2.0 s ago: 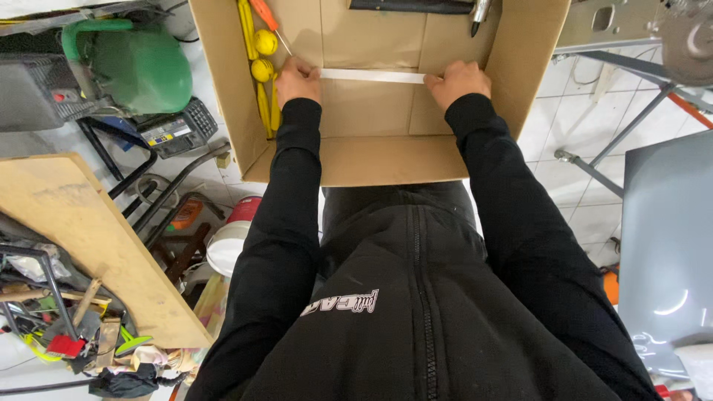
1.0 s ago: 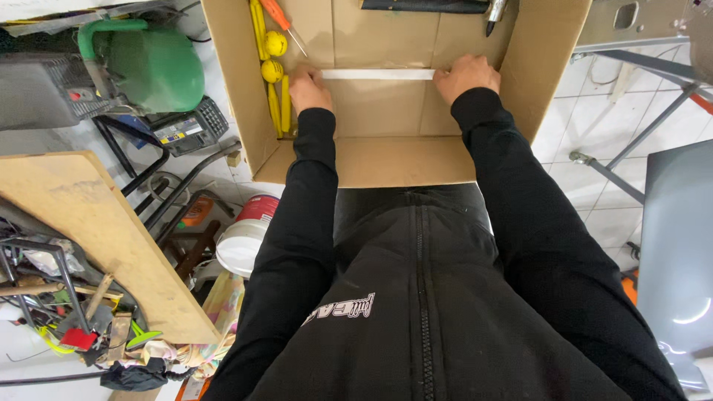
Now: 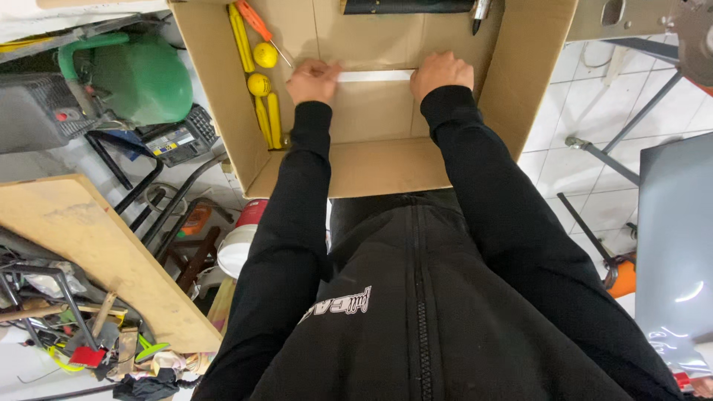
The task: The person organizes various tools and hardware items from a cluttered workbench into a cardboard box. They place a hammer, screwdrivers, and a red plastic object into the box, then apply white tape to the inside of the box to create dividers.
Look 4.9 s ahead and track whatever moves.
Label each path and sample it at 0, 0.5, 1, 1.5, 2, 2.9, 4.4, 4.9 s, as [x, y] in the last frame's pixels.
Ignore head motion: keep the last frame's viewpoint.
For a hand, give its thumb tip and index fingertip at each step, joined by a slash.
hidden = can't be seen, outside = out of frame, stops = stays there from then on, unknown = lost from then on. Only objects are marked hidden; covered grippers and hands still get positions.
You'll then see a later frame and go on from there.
roll of masking tape: hidden [454, 90] hidden hidden hidden [422, 107] [439, 107] [435, 113]
strip of white masking tape: [374, 76] [393, 74] [398, 73] [396, 71] [392, 70] [389, 74] [366, 72] [372, 75]
left hand: [340, 66]/[331, 76] [366, 71]/[339, 77] [363, 74]/[337, 76] [365, 72]/[337, 71] [365, 73]/[338, 73] [364, 73]/[336, 72] [306, 73]/[308, 77] [337, 123]/[318, 78]
right hand: [423, 71]/[433, 84] [438, 74]/[459, 82] [456, 57]/[462, 63] [459, 62]/[471, 67] [449, 54]/[455, 60] [418, 99]/[422, 78] [428, 77]/[441, 76] [431, 75]/[440, 77]

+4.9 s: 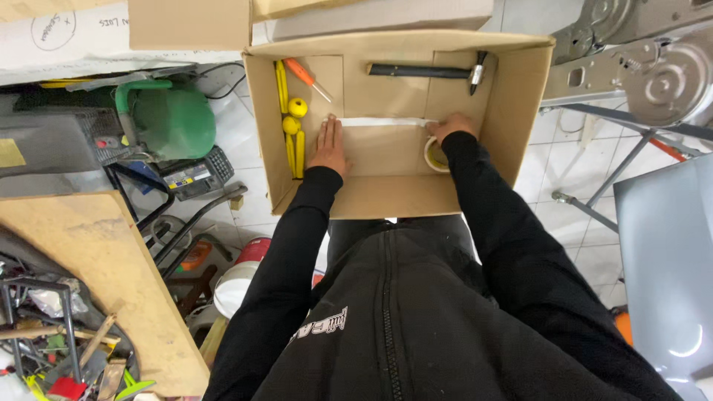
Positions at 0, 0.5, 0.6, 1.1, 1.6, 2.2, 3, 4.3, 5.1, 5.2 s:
roll of masking tape: [437, 156] [415, 161] [397, 177] [405, 171] [467, 114] hidden hidden hidden hidden hidden
piece of white masking tape: hidden hidden hidden [367, 163] [394, 105] [385, 104] [389, 102] [387, 104] [383, 107] [382, 111]
left hand: [351, 159]/[338, 121] [377, 167]/[375, 147] [379, 184]/[373, 163] [339, 163]/[337, 163] [325, 100]/[325, 103] [325, 102]/[317, 108] [357, 134]/[346, 95] [377, 157]/[384, 106] [424, 162]/[436, 109] [419, 162]/[434, 110]
right hand: [433, 124]/[440, 127] [428, 141]/[410, 150] [409, 174]/[393, 168] [392, 180]/[397, 174] [459, 112]/[476, 115] [450, 103]/[466, 101] [459, 100]/[465, 103] [458, 102]/[467, 101] [452, 104]/[464, 106] [455, 106]/[462, 110]

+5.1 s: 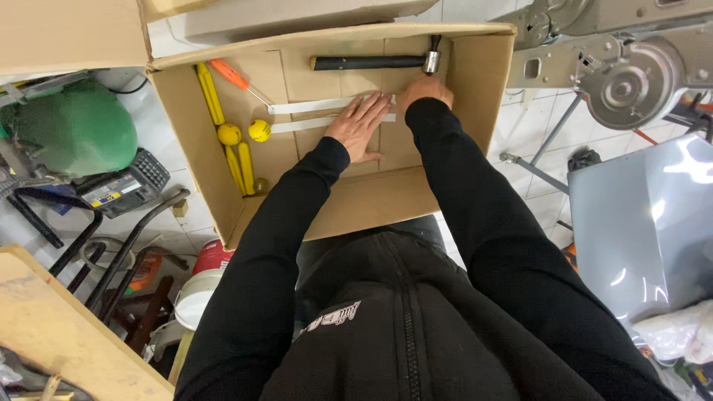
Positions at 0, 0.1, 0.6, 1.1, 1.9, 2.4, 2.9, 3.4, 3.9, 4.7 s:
roll of masking tape: hidden hidden hidden [436, 140] [487, 292] [430, 328] [214, 301] [241, 290] [320, 269] [258, 325]
strip of white masking tape: [321, 123] [321, 123] [321, 123] [321, 123] [321, 123] [321, 123] [328, 99] [316, 103] [326, 239] [268, 299]
piece of white masking tape: [331, 104] [331, 106] [331, 107] [334, 97] [334, 97] [334, 97] [334, 97] [334, 97] [334, 97] [349, 94]
left hand: [382, 162]/[389, 105] [377, 162]/[388, 106] [383, 163]/[388, 108] [334, 155]/[313, 105] [323, 188]/[311, 164] [407, 299]/[407, 275] [238, 297]/[219, 279] [259, 285]/[240, 269] [319, 260]/[314, 247] [266, 320]/[257, 308]
right hand: [404, 95]/[417, 95] [408, 95]/[415, 97] [402, 87]/[409, 94] [436, 114]/[449, 134] [454, 265]/[457, 244] [426, 291]/[417, 282] [387, 107]/[385, 91] [367, 114]/[371, 108] [325, 244]/[316, 239] [295, 111]/[296, 106]

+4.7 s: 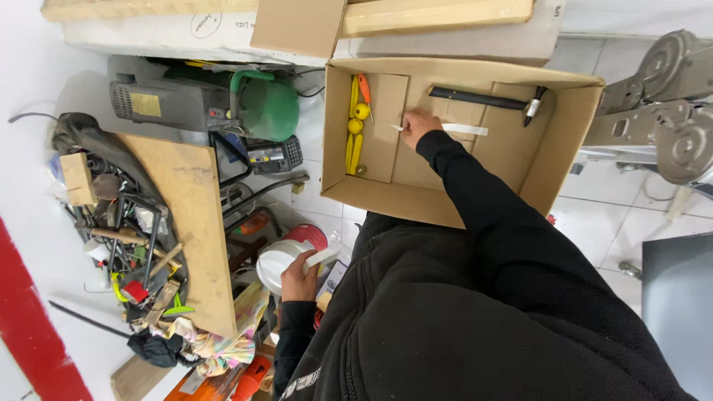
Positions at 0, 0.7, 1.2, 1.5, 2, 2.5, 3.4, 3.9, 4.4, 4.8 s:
roll of masking tape: [311, 262] [345, 258] [316, 304] [264, 318] [181, 278] stops
strip of white masking tape: [325, 255] [363, 259] [336, 295] hidden hidden hidden hidden hidden hidden hidden
piece of white masking tape: [451, 128] [384, 196] [324, 303] [289, 285] [221, 310] [213, 332] [175, 327] [214, 370] hidden hidden
left hand: [317, 264]/[316, 251] [353, 257]/[347, 243] [338, 297]/[327, 285] [287, 306]/[278, 292] [236, 271]/[224, 264] [215, 315]/[221, 312] [168, 330]/[171, 329] outside outside outside
right hand: [405, 130]/[408, 127] [394, 213]/[395, 187] [333, 308]/[320, 288] [299, 268]/[290, 266] [239, 310]/[233, 310] [204, 330]/[201, 329] [175, 323]/[187, 327] [236, 342]/[230, 344] outside outside

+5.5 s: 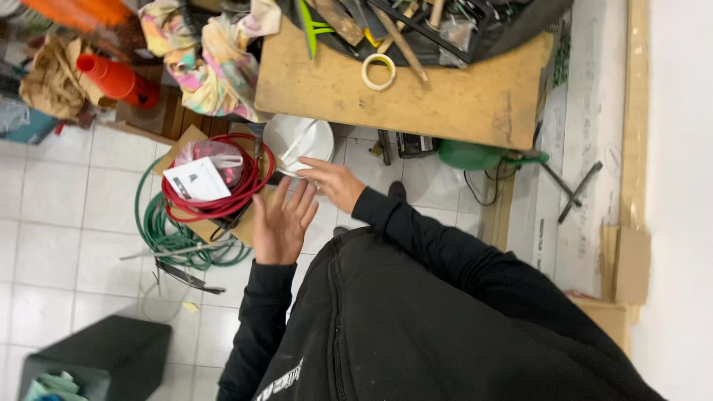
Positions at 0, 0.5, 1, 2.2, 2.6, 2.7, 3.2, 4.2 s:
left hand: [251, 197]/[290, 179] [297, 226]/[290, 223] [331, 247]/[326, 244] [345, 256]/[341, 260] [346, 265]/[343, 268] [341, 246]/[338, 249] [368, 107]/[360, 103] outside
right hand: [317, 182]/[296, 173] [432, 140]/[434, 133] [472, 50]/[472, 51] outside outside outside outside outside

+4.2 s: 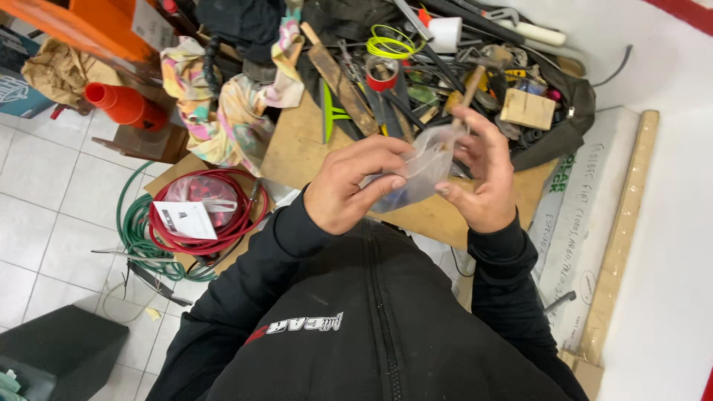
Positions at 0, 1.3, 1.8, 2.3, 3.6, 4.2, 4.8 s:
flat rectangular wooden block: [527, 109] [527, 109] [527, 109] [527, 109] [541, 110] [514, 119] [463, 131]
large clear bag of blue pieces: [414, 169] [307, 160] [279, 216] [254, 204] [318, 159] stops
left hand: [405, 176]/[410, 178] [218, 206]/[223, 196] [253, 211]/[255, 199] [241, 199]/[243, 200] [300, 256]/[298, 261] [326, 260]/[324, 265] [327, 268]/[325, 273]
right hand: [432, 181]/[460, 127] [356, 119]/[345, 117] [274, 191]/[274, 190] [390, 205]/[394, 199] [529, 135]/[534, 125] [523, 138]/[547, 114] [523, 119]/[523, 114]

